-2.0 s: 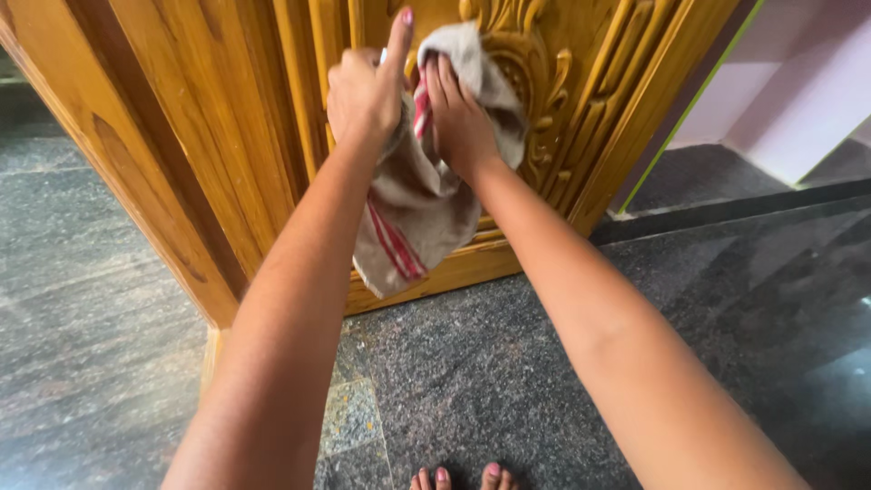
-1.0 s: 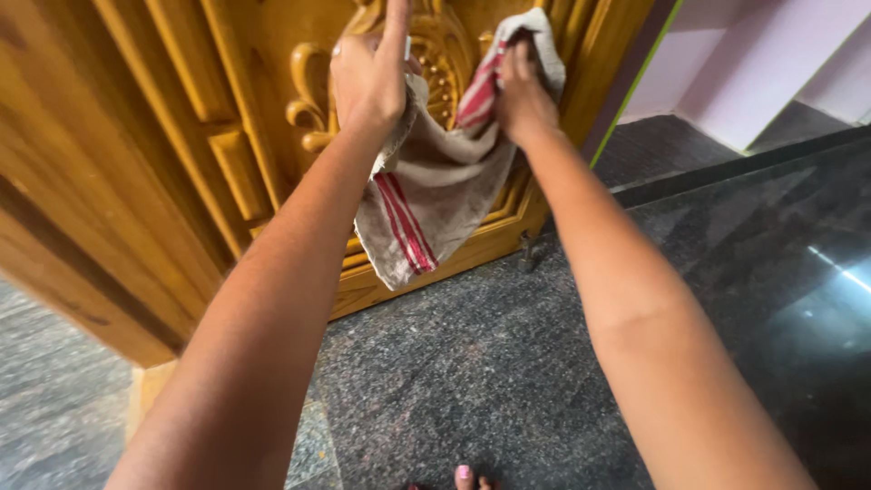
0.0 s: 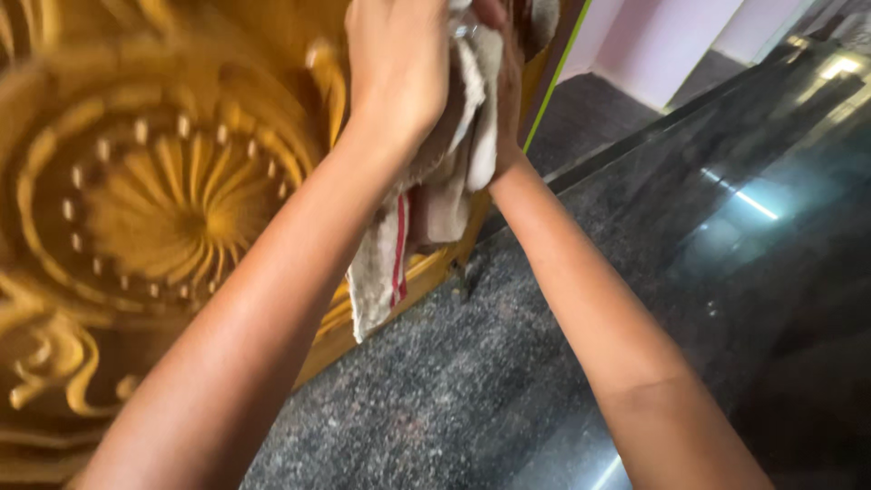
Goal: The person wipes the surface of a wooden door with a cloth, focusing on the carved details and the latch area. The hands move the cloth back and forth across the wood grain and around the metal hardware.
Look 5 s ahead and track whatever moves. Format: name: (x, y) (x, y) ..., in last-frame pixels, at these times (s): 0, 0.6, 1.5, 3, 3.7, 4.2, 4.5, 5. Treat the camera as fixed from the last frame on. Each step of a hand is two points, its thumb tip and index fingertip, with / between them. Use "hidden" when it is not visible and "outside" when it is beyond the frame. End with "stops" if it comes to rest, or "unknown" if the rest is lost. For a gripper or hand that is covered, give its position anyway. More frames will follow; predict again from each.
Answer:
beige cloth with red stripes: (435, 184) outside outside hidden hidden hidden hidden hidden
right hand: (470, 64)/(470, 20) outside (128, 162)/(145, 148) outside outside unknown

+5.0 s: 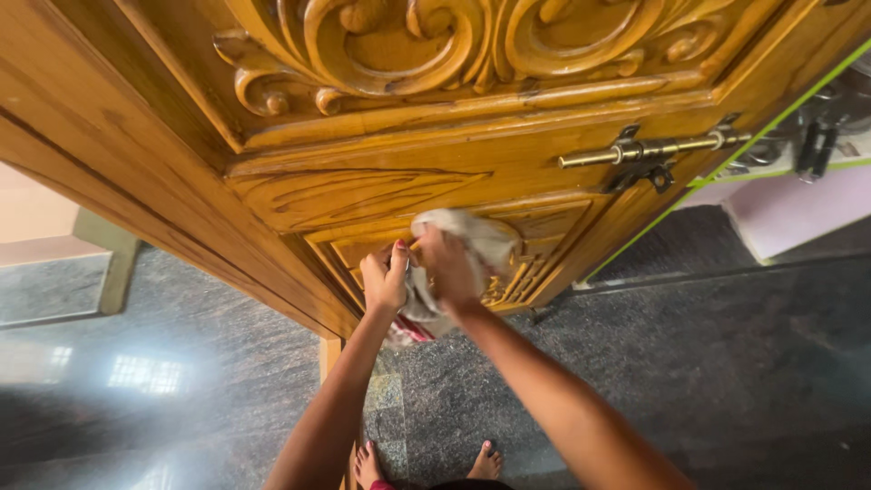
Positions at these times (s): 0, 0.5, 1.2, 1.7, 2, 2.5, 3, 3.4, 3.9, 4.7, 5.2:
beige cloth with red stripes: (456, 259) (470, 275) (506, 261) (576, 254) (568, 258) (450, 292) (363, 294) (422, 282) (503, 211) (466, 221) (447, 221)
small clear spray bottle with white top: hidden (403, 267) hidden hidden hidden (419, 281) (327, 278) (365, 256) (423, 214) (377, 215) (349, 226)
left hand: (401, 241)/(409, 260) (392, 234)/(413, 262) (488, 226)/(485, 249) (571, 213)/(558, 230) (550, 236)/(545, 256) (410, 260)/(428, 267) (335, 291)/(333, 254) (361, 267)/(366, 233) (401, 200)/(433, 185) (339, 167)/(382, 188) (310, 175)/(355, 202)
right hand: (442, 274)/(436, 238) (496, 256)/(493, 220) (525, 250)/(516, 220) (606, 235)/(604, 201) (589, 241)/(595, 196) (461, 260)/(451, 225) (391, 283)/(366, 274) (487, 260)/(475, 228) (544, 143)/(579, 95) (499, 173)/(514, 143) (493, 173)/(510, 139)

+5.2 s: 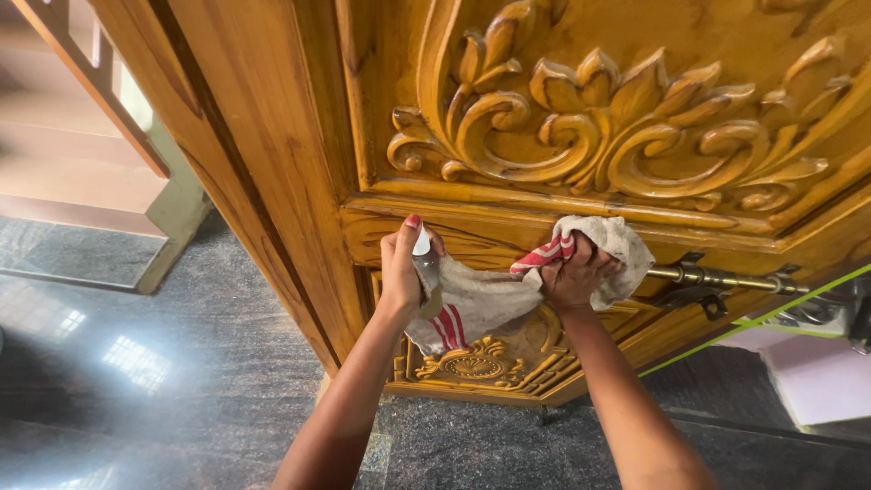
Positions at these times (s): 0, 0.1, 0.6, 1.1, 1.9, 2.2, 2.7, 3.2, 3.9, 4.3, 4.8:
beige cloth with red stripes: (506, 289) (501, 288) (481, 280) (435, 278) (422, 283) (408, 279) (408, 270) (378, 255) (421, 248) (486, 260) (493, 257)
small clear spray bottle with white top: (426, 269) (419, 267) (389, 258) (380, 262) (362, 252) (353, 255) (356, 246) (340, 241) (381, 237) (409, 235) (414, 226)
left hand: (410, 218)/(436, 250) (401, 216)/(429, 247) (369, 212)/(399, 241) (368, 212)/(393, 244) (342, 200)/(373, 233) (334, 200)/(365, 235) (341, 201)/(375, 228) (322, 206)/(361, 203) (362, 181)/(398, 210) (386, 171)/(426, 210) (393, 164)/(428, 199)
right hand: (554, 256)/(577, 231) (550, 254)/(578, 229) (521, 243)/(551, 211) (453, 229)/(466, 191) (438, 230)/(445, 190) (399, 225)/(397, 184) (432, 240)/(438, 200) (364, 204)/(367, 165) (413, 204)/(411, 163) (523, 224)/(537, 183) (531, 227)/(544, 189)

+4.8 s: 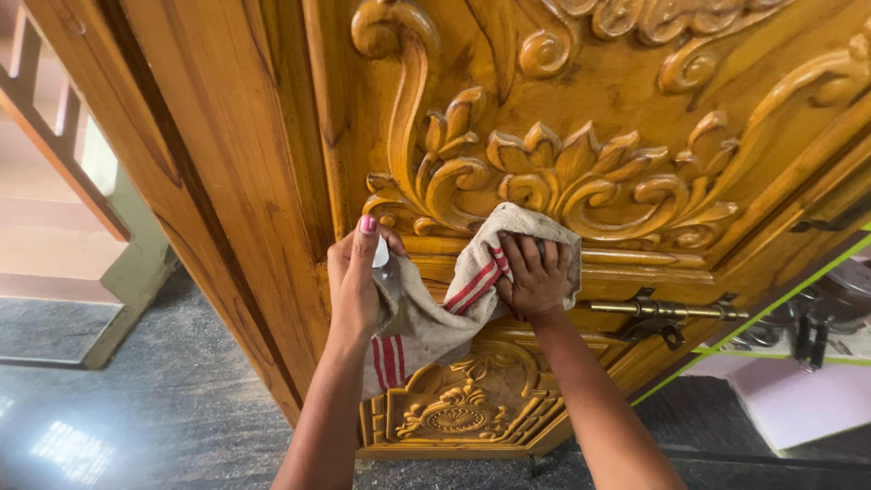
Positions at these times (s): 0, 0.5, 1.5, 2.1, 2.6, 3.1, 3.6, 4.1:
small clear spray bottle with white top: (386, 279) (381, 277) (393, 266) (427, 275) (439, 274) stops
left hand: (364, 223)/(399, 253) (355, 220)/(385, 249) (382, 210)/(400, 247) (415, 223)/(436, 256) (434, 229)/(443, 262) (434, 226)/(446, 256) (426, 220)/(439, 251) (423, 220)/(438, 250)

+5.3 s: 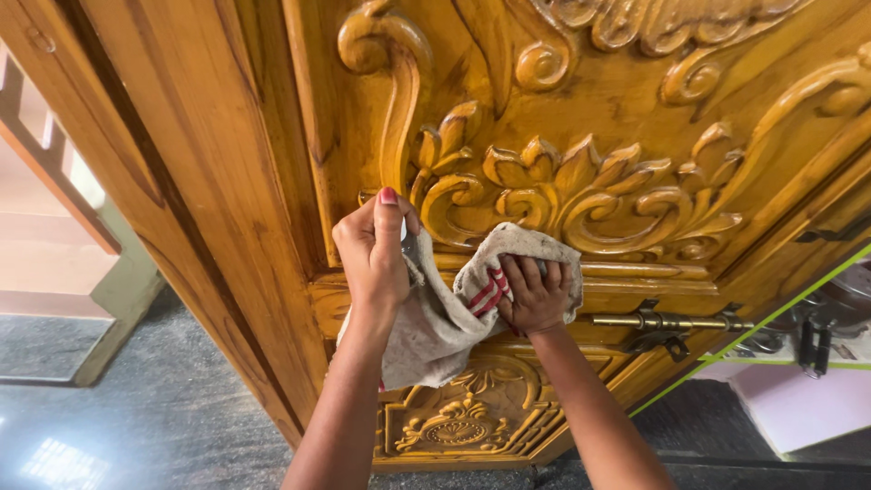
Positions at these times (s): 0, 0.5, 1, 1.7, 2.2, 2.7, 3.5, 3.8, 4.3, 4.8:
beige cloth with red stripes: (463, 310) (460, 311) (459, 310) (455, 312) (438, 297) (447, 275) (455, 272) (477, 268) (456, 269) (446, 284)
small clear spray bottle with white top: (408, 250) (402, 246) (399, 253) (401, 238) (399, 242) (394, 234) (371, 192) (376, 193) (383, 202) (385, 210)
left hand: (385, 192)/(412, 226) (374, 194)/(409, 224) (367, 202)/(404, 226) (391, 184)/(406, 222) (392, 182)/(408, 223) (387, 171)/(407, 217) (351, 115)/(392, 166) (360, 114)/(396, 168) (374, 126)/(404, 178) (384, 134)/(406, 185)
right hand: (495, 292)/(506, 254) (494, 293)/(505, 255) (493, 293)/(504, 256) (494, 289)/(506, 256) (458, 255)/(485, 213) (455, 206)/(489, 147) (503, 202)/(523, 147) (528, 188)/(532, 145) (466, 193)/(484, 143) (460, 222)/(477, 180)

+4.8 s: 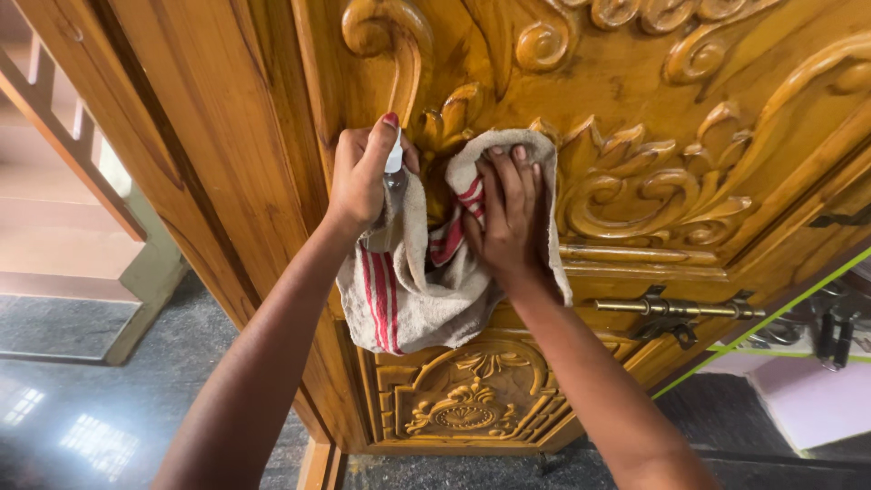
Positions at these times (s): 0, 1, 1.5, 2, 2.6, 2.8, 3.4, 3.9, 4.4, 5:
beige cloth with red stripes: (449, 259) (451, 242) (433, 239) (439, 232) (441, 230) (437, 237) (428, 255) (428, 237) (409, 259) (407, 293)
small clear spray bottle with white top: (391, 188) (385, 187) (389, 188) (395, 180) (396, 183) (397, 183) (396, 187) (400, 184) (357, 220) (359, 218)
left hand: (388, 115)/(411, 165) (385, 117)/(404, 167) (390, 123)/(407, 170) (396, 125)/(412, 167) (394, 122)/(405, 166) (395, 124)/(398, 169) (397, 131)/(408, 173) (393, 133)/(407, 172) (349, 162)/(369, 203) (353, 168)/(370, 205)
right hand: (464, 201)/(479, 159) (467, 175)/(488, 132) (447, 159)/(478, 111) (429, 143)/(442, 99) (417, 140)/(441, 114) (439, 179)/(450, 141) (435, 201)/(454, 150) (423, 150)/(430, 99) (398, 191)/(411, 143) (428, 264)/(436, 225)

